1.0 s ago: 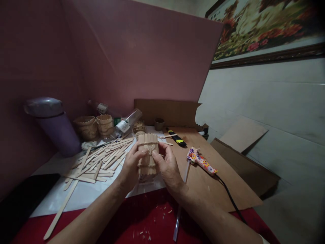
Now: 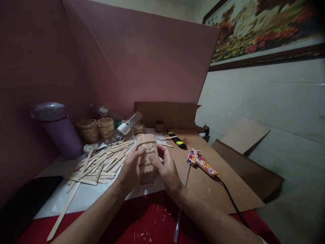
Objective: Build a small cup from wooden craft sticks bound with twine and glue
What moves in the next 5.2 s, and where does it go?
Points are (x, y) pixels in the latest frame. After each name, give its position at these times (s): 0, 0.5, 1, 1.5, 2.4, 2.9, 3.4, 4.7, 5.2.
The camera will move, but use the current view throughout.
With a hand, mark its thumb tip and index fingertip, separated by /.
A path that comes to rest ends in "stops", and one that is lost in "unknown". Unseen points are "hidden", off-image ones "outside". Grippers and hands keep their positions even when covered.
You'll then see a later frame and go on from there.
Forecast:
wooden craft stick cup with twine: (147, 153) (151, 148) (151, 144) (151, 142) (153, 141) (149, 140) (144, 140) (149, 144) (150, 142)
left hand: (147, 148)/(150, 142) (144, 147)/(144, 140) (154, 155)/(153, 143) (148, 156)/(152, 142) (141, 147)/(146, 143) (155, 157)/(158, 147) (155, 154)/(143, 144) (134, 141)/(142, 140) (153, 154)/(154, 145)
right hand: (150, 154)/(154, 145) (153, 151)/(159, 140) (159, 146)/(161, 139) (147, 156)/(155, 140) (157, 150)/(159, 140) (155, 153)/(158, 142) (150, 154)/(152, 144) (152, 154)/(155, 144) (160, 150)/(152, 145)

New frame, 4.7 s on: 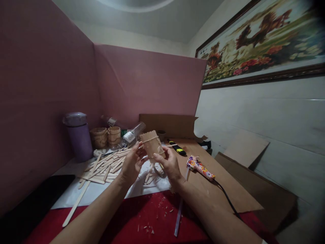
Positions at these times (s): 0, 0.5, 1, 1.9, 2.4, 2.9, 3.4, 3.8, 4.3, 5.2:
wooden craft stick cup with twine: (152, 146) (153, 144) (148, 140) (158, 140) (156, 143) (152, 147) (150, 149) (150, 149) stops
left hand: (141, 142)/(146, 143) (155, 152)/(156, 148) (155, 150)/(145, 144) (154, 152)/(144, 139) (140, 142)/(144, 145) (141, 141)/(147, 141) (146, 143)/(143, 140) (146, 143)/(142, 141) stops
right hand: (155, 153)/(158, 147) (162, 150)/(155, 146) (161, 148)/(160, 150) (161, 148)/(162, 142) (166, 146)/(156, 146) (162, 149)/(150, 152) (160, 151)/(149, 154) (160, 151)/(149, 153) stops

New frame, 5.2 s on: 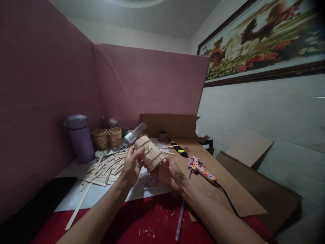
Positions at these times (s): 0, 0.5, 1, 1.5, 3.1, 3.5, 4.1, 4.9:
wooden craft stick cup with twine: (149, 153) (149, 153) (151, 148) (138, 139) (141, 145) (137, 143) (131, 141) (143, 149)
left hand: (145, 147)/(142, 144) (144, 147)/(142, 145) (152, 151)/(151, 146) (148, 147)/(138, 138) (149, 154)/(142, 143) unknown
right hand: (159, 154)/(149, 158) (159, 153)/(149, 157) (160, 153)/(155, 151) (170, 145)/(167, 149) (167, 150)/(164, 151) (166, 151)/(164, 152) (165, 152)/(163, 152) (164, 153)/(161, 153)

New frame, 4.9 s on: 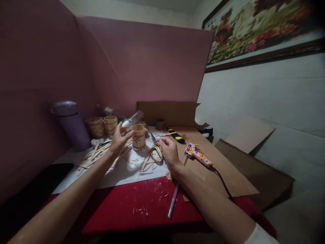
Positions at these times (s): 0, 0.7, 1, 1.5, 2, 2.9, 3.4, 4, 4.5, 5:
left hand: (135, 130)/(124, 121) (144, 132)/(139, 122) (143, 131)/(141, 121) (145, 130)/(142, 120) (143, 131)/(140, 120) (142, 132)/(138, 120) (142, 133)/(138, 121) (141, 133)/(139, 120) (141, 135)/(136, 121) (140, 134)/(133, 124)
right hand: (159, 139)/(156, 140) (159, 140)/(156, 141) (158, 141)/(156, 142) (158, 141)/(155, 142) (158, 141)/(155, 142) (157, 141)/(155, 142) (157, 142)/(155, 143) (157, 141)/(155, 143) (154, 143)/(152, 146) (141, 161)/(145, 164)

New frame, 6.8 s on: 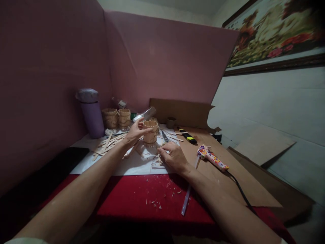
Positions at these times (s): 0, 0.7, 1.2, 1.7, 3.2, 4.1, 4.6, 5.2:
wooden craft stick cup with twine: (150, 132) (148, 134) (156, 137) (161, 135) stops
left hand: (153, 129)/(146, 118) (149, 125)/(147, 123) (149, 129)/(154, 125) (157, 134)/(159, 125) (157, 137)/(157, 125) (166, 137)/(163, 128) (164, 139)/(161, 128) (165, 140)/(161, 128)
right hand: (158, 149)/(158, 155) (160, 145)/(159, 149) (151, 151)/(161, 134) (157, 145)/(167, 133) (155, 145)/(165, 131) (154, 146)/(169, 130) (157, 144)/(168, 131) (156, 146)/(167, 131)

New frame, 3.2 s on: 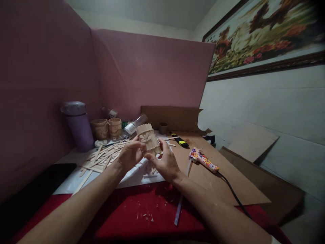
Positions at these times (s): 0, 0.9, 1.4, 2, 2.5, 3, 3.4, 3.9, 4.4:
wooden craft stick cup with twine: (149, 140) (150, 140) (151, 140) (151, 140) (138, 133) (141, 139) (140, 139) (142, 141) (142, 141)
left hand: (147, 145)/(147, 133) (155, 145)/(153, 135) (154, 147)/(151, 135) (155, 147)/(151, 136) (145, 137)/(139, 131) (147, 141)/(142, 136) (146, 143)/(140, 134) (136, 133)/(132, 130) (133, 136)/(134, 134)
right hand: (145, 154)/(156, 138) (145, 154)/(159, 136) (148, 152)/(158, 137) (147, 154)/(158, 138) (152, 147)/(161, 138) (157, 147)/(160, 142) (158, 147)/(159, 143) (158, 146)/(158, 144) (160, 146)/(158, 147)

